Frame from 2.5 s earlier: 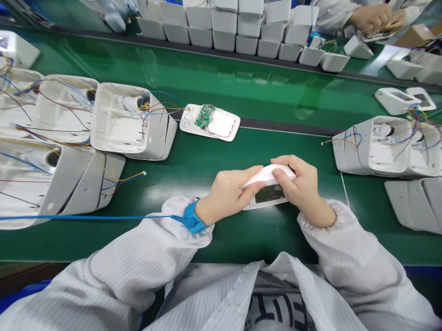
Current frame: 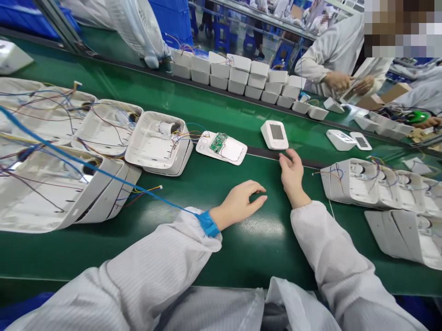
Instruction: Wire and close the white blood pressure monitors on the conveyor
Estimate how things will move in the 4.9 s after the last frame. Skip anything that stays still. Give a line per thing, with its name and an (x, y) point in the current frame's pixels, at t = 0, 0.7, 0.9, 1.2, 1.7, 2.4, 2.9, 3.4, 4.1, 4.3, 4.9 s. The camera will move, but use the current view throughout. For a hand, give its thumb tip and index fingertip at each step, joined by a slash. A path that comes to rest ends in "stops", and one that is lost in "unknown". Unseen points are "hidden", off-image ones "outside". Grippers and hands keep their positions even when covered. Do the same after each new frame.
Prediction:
white front panel with circuit board: (223, 147) (223, 151) (235, 150) (250, 173) (254, 183) (255, 182) (249, 181) (256, 188) stops
white base housing with wires: hidden hidden hidden hidden hidden (334, 221) (291, 219) (287, 209) (287, 209) (278, 210) (277, 214)
left hand: (266, 198)/(266, 195) (267, 206)/(263, 209) (265, 196)/(260, 206) (248, 174)/(254, 168) (254, 175)/(265, 177) (260, 190)/(264, 179) (256, 189)/(258, 174) (262, 199)/(268, 183) (265, 201)/(269, 185) stops
right hand: (279, 156)/(280, 151) (226, 170)/(234, 151) (234, 163)/(246, 151) (252, 187)/(258, 176) (321, 213)/(321, 203) (326, 238)/(328, 237) (291, 196)/(301, 203) (290, 191)/(289, 181) (295, 210)/(287, 210) (296, 209)/(289, 221) (301, 227)/(293, 226)

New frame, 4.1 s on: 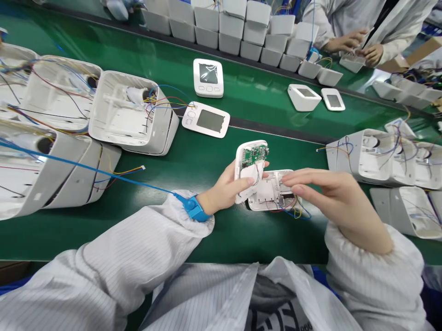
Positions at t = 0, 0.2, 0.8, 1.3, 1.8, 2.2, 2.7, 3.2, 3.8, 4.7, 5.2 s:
white front panel with circuit board: (251, 169) (251, 169) (251, 168) (252, 169) (256, 173) (258, 173) (259, 174) (262, 177) (274, 166) (257, 168) (259, 167)
left hand: (259, 180)/(265, 162) (258, 180)/(264, 162) (259, 180)/(263, 161) (259, 184)/(265, 160) (260, 188)/(269, 169) (262, 190)/(272, 164) (263, 191)/(268, 174) (261, 193)/(268, 183) (244, 156)/(259, 151) (263, 202)/(263, 152) (264, 199)/(265, 152)
right hand: (293, 190)/(284, 189) (295, 188)/(286, 201) (299, 208)/(290, 207) (274, 171)/(272, 161) (274, 168)/(275, 174) (266, 177)/(268, 184) (267, 176)/(270, 182) (266, 177)/(272, 153) (278, 178)/(275, 183) (261, 176)/(263, 177) (262, 174)/(259, 177)

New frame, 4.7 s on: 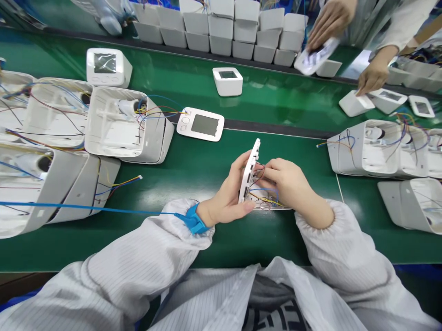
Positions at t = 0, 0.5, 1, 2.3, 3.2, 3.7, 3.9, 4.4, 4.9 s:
white front panel with circuit board: (249, 171) (251, 170) (253, 170) (257, 170) (273, 195) (264, 184) (261, 185) (266, 189) (261, 184)
white base housing with wires: (269, 196) (269, 196) (269, 196) (269, 196) (274, 203) (267, 169) (263, 169) (268, 175) (262, 166)
left hand: (256, 207)/(255, 154) (258, 203)/(257, 154) (257, 198)/(262, 160) (262, 201)/(262, 157) (267, 225)/(280, 183) (265, 201)/(268, 167) (258, 180)/(257, 161) (259, 185)/(261, 169) (252, 171)/(254, 164)
right hand: (258, 178)/(260, 179) (258, 176)/(256, 178) (259, 176)/(260, 184) (265, 185)/(261, 189) (273, 164)/(267, 161) (265, 164)/(269, 149) (266, 169)/(269, 148) (271, 166)/(269, 162) (266, 166)/(265, 156)

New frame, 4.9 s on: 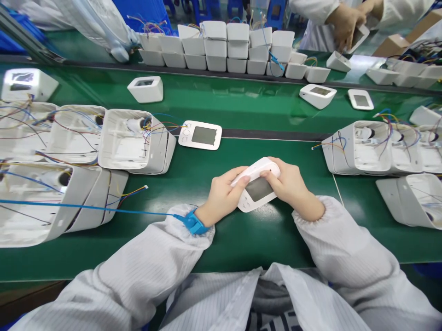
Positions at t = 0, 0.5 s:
white front panel with circuit board: (258, 188) (250, 167)
white base housing with wires: (258, 171) (254, 151)
left hand: (247, 176)/(250, 169) (240, 170)/(234, 149)

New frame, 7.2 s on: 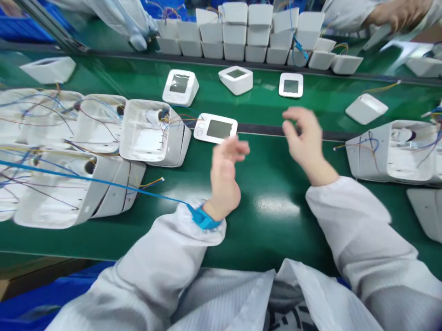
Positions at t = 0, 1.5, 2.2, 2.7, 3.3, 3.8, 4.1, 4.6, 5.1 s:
white front panel with circuit board: (291, 85) (234, 155) (239, 150) (233, 148) (235, 147) (228, 150) (247, 176) (247, 177) (244, 179)
white base housing with wires: (366, 109) hidden (314, 105) (285, 109) (275, 107) (280, 160) (298, 196) (293, 204) (293, 204)

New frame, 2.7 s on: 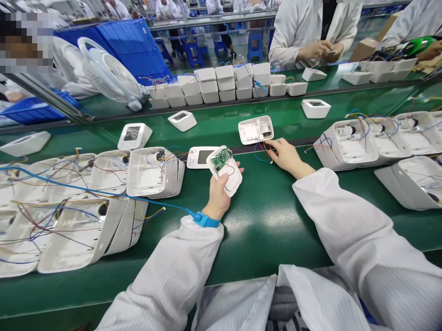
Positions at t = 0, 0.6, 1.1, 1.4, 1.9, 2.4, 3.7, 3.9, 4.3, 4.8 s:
white front panel with circuit board: (224, 170) (226, 169) (220, 173) (242, 192) (243, 193) (240, 196) (240, 199) (243, 198) (248, 200) (250, 200)
white base housing with wires: (256, 130) (245, 131) (256, 170) (272, 194) (267, 201) stops
left hand: (227, 173)/(230, 161) (228, 171)/(231, 162) (223, 177)/(225, 161) (249, 197)/(256, 180) (249, 199)/(254, 185) (249, 199)/(255, 180) (250, 202)/(259, 186) (253, 201)/(258, 186) (259, 203)/(261, 184) (261, 203)/(265, 192)
right hand: (269, 150)/(265, 141) (255, 118)/(249, 124) (282, 211)/(268, 205) (297, 217)/(291, 208) (263, 180)/(256, 178) (266, 177)/(264, 181) (264, 181)/(265, 183) (263, 184)/(265, 190) (261, 189)/(264, 196) (261, 189)/(265, 196)

